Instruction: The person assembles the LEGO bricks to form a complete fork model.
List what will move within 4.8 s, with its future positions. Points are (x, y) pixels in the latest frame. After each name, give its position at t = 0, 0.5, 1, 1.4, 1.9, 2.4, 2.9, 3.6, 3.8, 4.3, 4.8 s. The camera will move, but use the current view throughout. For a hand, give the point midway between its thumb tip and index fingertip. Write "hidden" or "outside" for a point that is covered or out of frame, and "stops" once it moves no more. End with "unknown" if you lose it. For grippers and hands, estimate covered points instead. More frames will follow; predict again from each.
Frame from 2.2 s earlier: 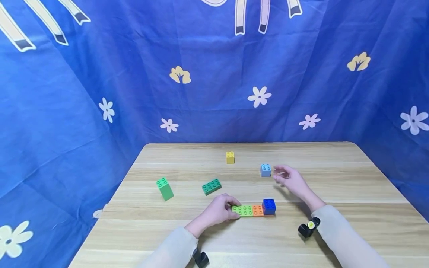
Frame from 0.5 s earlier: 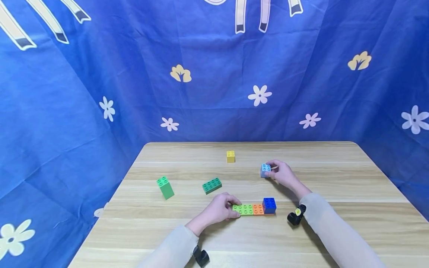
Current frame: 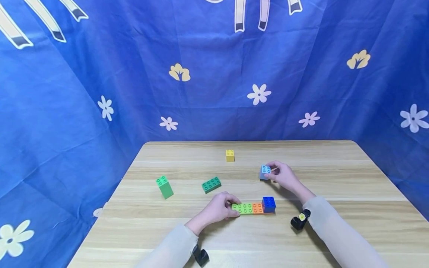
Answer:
light blue square brick: (265, 173) (265, 176) (264, 178) (264, 182) (261, 186) (257, 195) (255, 203) stops
right hand: (255, 171) (255, 175) (255, 177) (253, 180) (250, 185) (245, 194) (243, 202) (243, 205) stops

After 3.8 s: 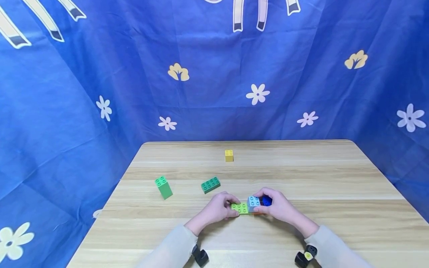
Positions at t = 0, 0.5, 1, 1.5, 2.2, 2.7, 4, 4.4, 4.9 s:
left hand: (228, 210) (228, 210) (228, 209) (227, 209) (224, 200) (222, 183) (217, 152) stops
right hand: (242, 204) (240, 206) (240, 205) (243, 202) (255, 201) stops

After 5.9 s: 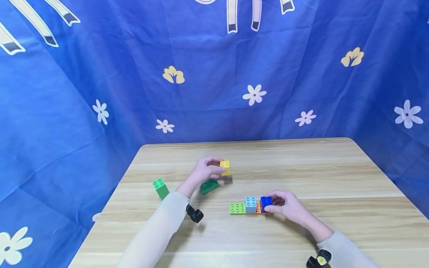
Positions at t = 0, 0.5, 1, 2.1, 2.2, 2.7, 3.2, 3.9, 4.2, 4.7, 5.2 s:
yellow square brick: (226, 167) (225, 179) (228, 194) (234, 205) stops
left hand: (213, 165) (213, 177) (215, 192) (222, 205) (222, 205) (221, 206) (222, 207) (206, 198) (195, 193) (189, 187) (191, 187)

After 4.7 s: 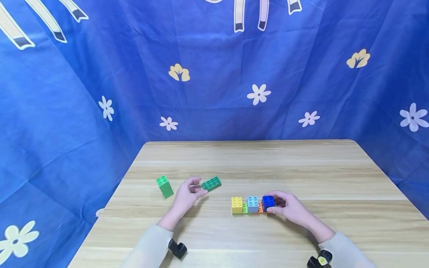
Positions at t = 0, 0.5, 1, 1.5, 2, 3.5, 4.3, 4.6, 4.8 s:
light blue square brick: (253, 205) (253, 205) (253, 205) (253, 204) (256, 197) (253, 182) (247, 180) stops
yellow square brick: (237, 205) (237, 205) (237, 205) (238, 205) (240, 197) (238, 181) (232, 180) (230, 180) (229, 181)
dark green rectangular brick: (211, 185) (211, 185) (211, 185) (211, 186) (213, 188) (233, 204) (246, 209) stops
lime green flat plate: (245, 208) (245, 208) (245, 208) (245, 208) (247, 202) (245, 186) (239, 185) stops
orange flat plate: (261, 208) (261, 208) (261, 208) (261, 207) (263, 202) (260, 187) (254, 185) (252, 186) (251, 186)
dark blue square brick: (269, 203) (269, 203) (269, 203) (269, 202) (271, 197) (268, 183) (262, 181) stops
left hand: (192, 186) (194, 186) (195, 186) (195, 188) (197, 190) (216, 204) (228, 210) (229, 210) (227, 206)
right hand: (255, 204) (255, 204) (255, 204) (256, 203) (258, 197) (256, 183) (249, 180) stops

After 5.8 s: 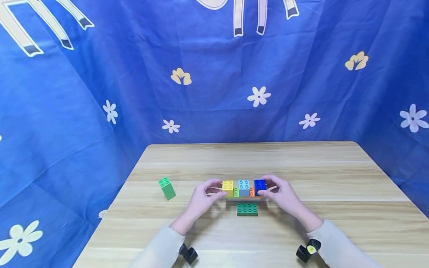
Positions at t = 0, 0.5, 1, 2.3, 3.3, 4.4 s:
light blue square brick: (244, 188) (245, 194) (246, 199) stops
yellow square brick: (228, 188) (229, 194) (230, 199) stops
lime green flat plate: (236, 192) (237, 198) (238, 203) stops
orange flat plate: (252, 192) (253, 198) (254, 204) stops
dark blue square brick: (260, 187) (261, 193) (263, 198) stops
left hand: (213, 188) (214, 193) (215, 197) (217, 200) stops
right hand: (248, 186) (250, 191) (252, 197) (252, 201) stops

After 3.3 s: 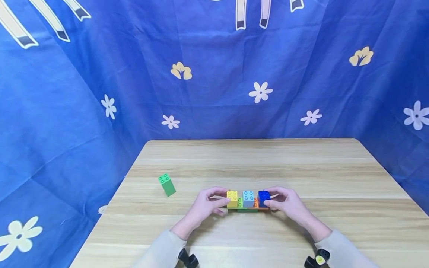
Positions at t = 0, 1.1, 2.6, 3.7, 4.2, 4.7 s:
light blue square brick: (249, 199) (248, 200) (249, 200) (249, 200) (251, 195) (253, 191)
yellow square brick: (232, 199) (231, 200) (232, 200) (232, 200) (235, 195) (236, 190)
dark green rectangular brick: (247, 211) (247, 211) (247, 211) (247, 211) (251, 207) (252, 203)
lime green flat plate: (240, 203) (239, 203) (240, 203) (240, 203) (243, 199) (244, 195)
left hand: (218, 197) (218, 198) (182, 187) (147, 180) (150, 181) (153, 183)
right hand: (254, 199) (253, 199) (252, 200) (254, 198) (257, 195) (258, 191)

